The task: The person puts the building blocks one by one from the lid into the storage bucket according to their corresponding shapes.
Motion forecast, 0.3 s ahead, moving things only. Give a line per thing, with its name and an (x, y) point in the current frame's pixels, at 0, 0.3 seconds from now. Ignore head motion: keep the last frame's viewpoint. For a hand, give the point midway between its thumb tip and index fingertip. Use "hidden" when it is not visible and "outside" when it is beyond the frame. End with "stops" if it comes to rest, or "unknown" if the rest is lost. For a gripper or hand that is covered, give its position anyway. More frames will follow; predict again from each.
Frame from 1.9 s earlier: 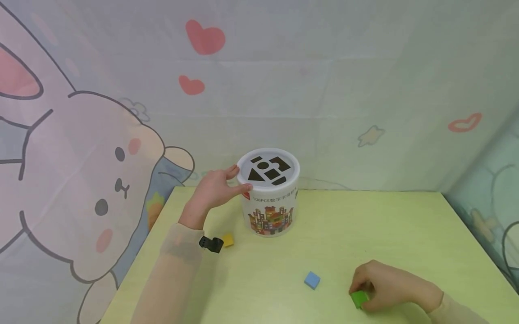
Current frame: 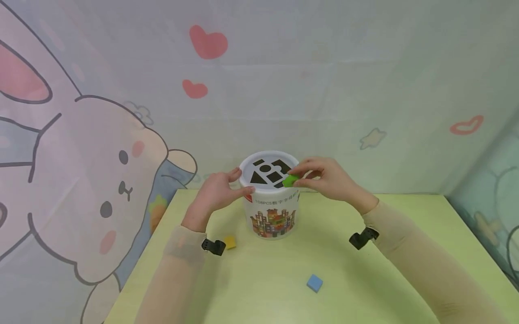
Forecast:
green block: (290, 181) (275, 164)
right hand: (288, 179) (273, 163)

